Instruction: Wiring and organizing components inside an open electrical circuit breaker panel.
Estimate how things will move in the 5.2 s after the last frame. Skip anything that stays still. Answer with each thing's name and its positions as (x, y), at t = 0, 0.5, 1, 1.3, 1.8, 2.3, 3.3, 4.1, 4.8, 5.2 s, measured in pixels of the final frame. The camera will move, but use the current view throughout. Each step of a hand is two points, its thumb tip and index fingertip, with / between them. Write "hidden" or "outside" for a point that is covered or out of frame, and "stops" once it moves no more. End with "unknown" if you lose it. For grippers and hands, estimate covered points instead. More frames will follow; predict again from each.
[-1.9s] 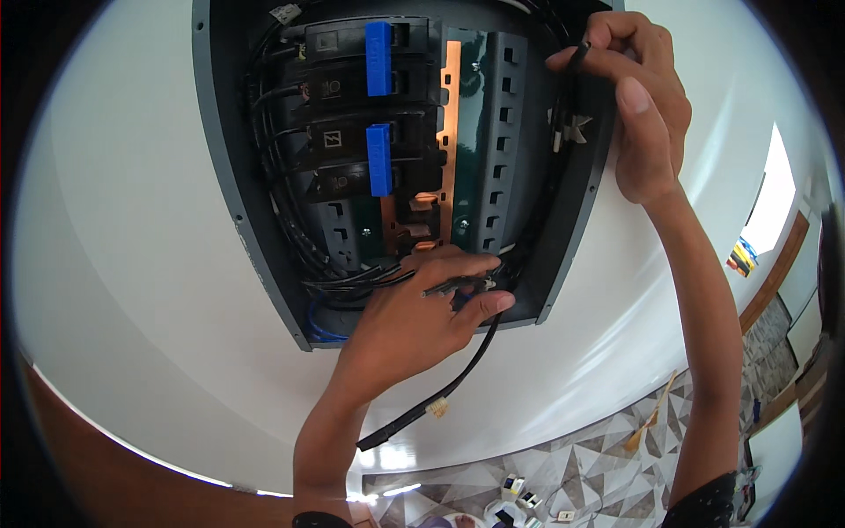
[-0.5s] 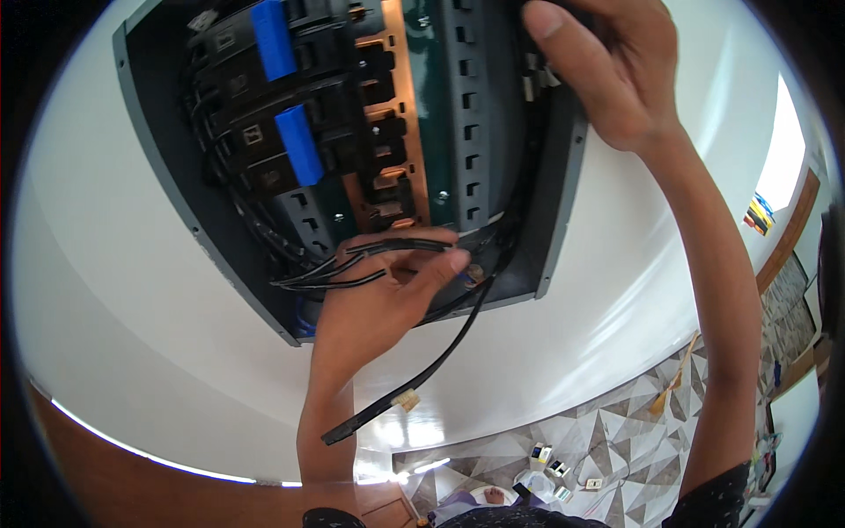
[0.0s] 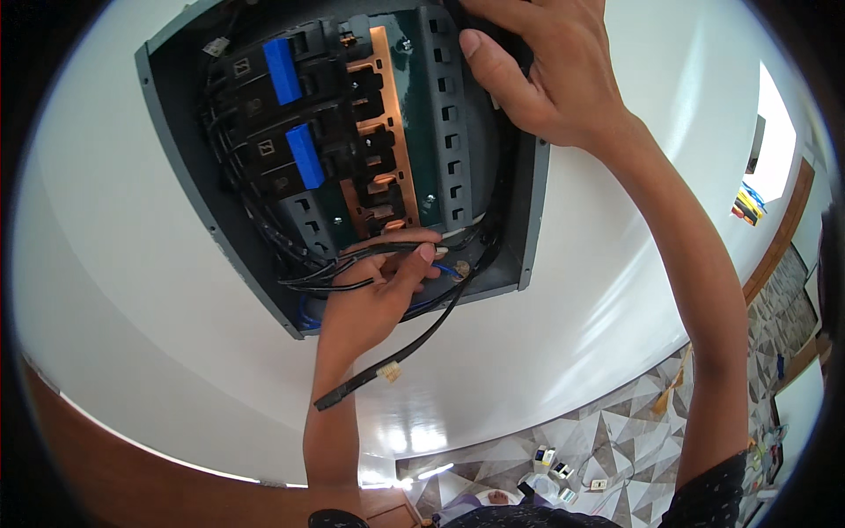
black cable with small white marker: (496, 100) (496, 100) (496, 100) (496, 100) (494, 95) (489, 99) (489, 103) (478, 104) (478, 104) (470, 95)
black cable with yellowish tape tag: (419, 342) (446, 339) (422, 339) stops
bunch of thin black wires: (357, 259) (331, 264) stops
left hand: (436, 246)/(438, 240) (431, 317)/(422, 280) (532, 176)/(487, 114) (505, 137)/(487, 97) (525, 120)/(513, 130) (507, 127)/(500, 137) (498, 127)/(489, 135) (513, 128)/(487, 111) (518, 126)/(496, 110) (508, 124)/(497, 100)
right hand: (476, 44)/(481, 11) (552, 16)/outside (601, 216)/(594, 209) (596, 224)/(590, 220) (602, 202)/(600, 200) (587, 177)/(582, 170) (580, 190)/(572, 188) (591, 190)/(585, 187) (537, 109)/(519, 51) (553, 75)/(560, 65)

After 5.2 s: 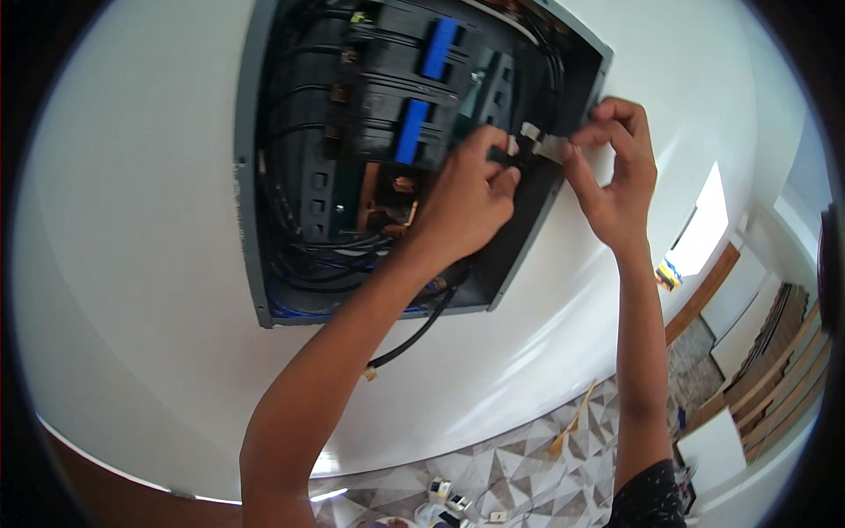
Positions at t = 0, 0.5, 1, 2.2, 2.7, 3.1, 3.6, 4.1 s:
off-white tape label: (552, 148) (552, 147) (542, 140) (546, 123) (550, 127) (553, 125) (560, 125) (559, 128)
left hand: (513, 173)/(508, 151) (510, 172)/(500, 157) (508, 170)/(497, 161) (497, 172)/(492, 157) (506, 172)/(492, 163) (509, 166)/(499, 161) stops
right hand: (570, 150)/(579, 145) (574, 157)/(573, 147) (579, 159)/(572, 137) (570, 134)/(571, 124) (565, 127)/(564, 119) (562, 125)/(565, 117) (571, 123)/(571, 116) (570, 125)/(573, 117)

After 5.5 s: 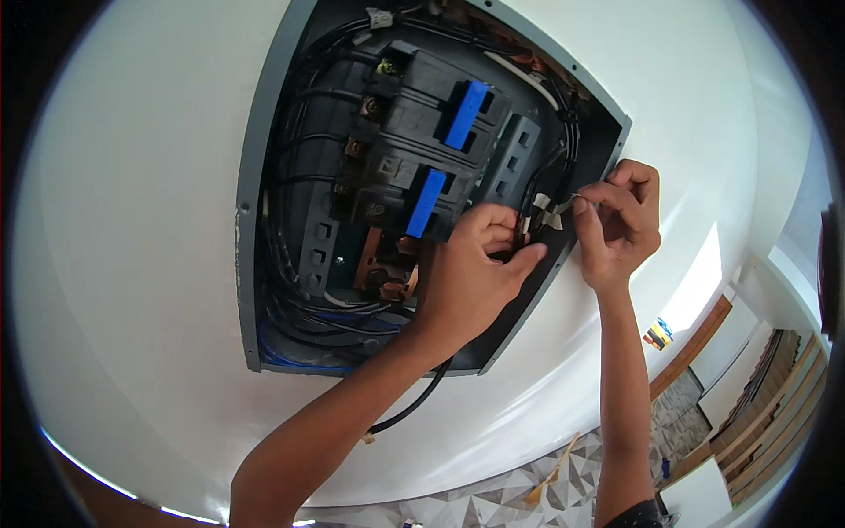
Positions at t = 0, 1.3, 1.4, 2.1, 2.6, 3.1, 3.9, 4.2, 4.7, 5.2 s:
black cable with yellowish tape tag: (413, 407) (413, 407) (413, 407) (413, 407) (413, 407) (432, 410) (457, 414) (462, 415) (425, 390) (430, 386)
off-white tape label: (566, 203) (582, 216) (560, 200) (557, 216) stops
left hand: (535, 249)/(524, 228) (527, 230)/(512, 229) (521, 229)/(503, 226) (524, 247)/(509, 241) (522, 263)/(517, 240) (512, 282)/(519, 222) (455, 502)/(453, 464) (448, 493)/(455, 455) (395, 425)/(410, 387) (387, 410)/(417, 379)
right hand: (579, 202)/(584, 192) (594, 221)/(601, 213) (576, 203)/(580, 191) (572, 216)/(577, 206) (580, 218)/(585, 209) (585, 205)/(587, 199) (577, 217)/(585, 207) stops

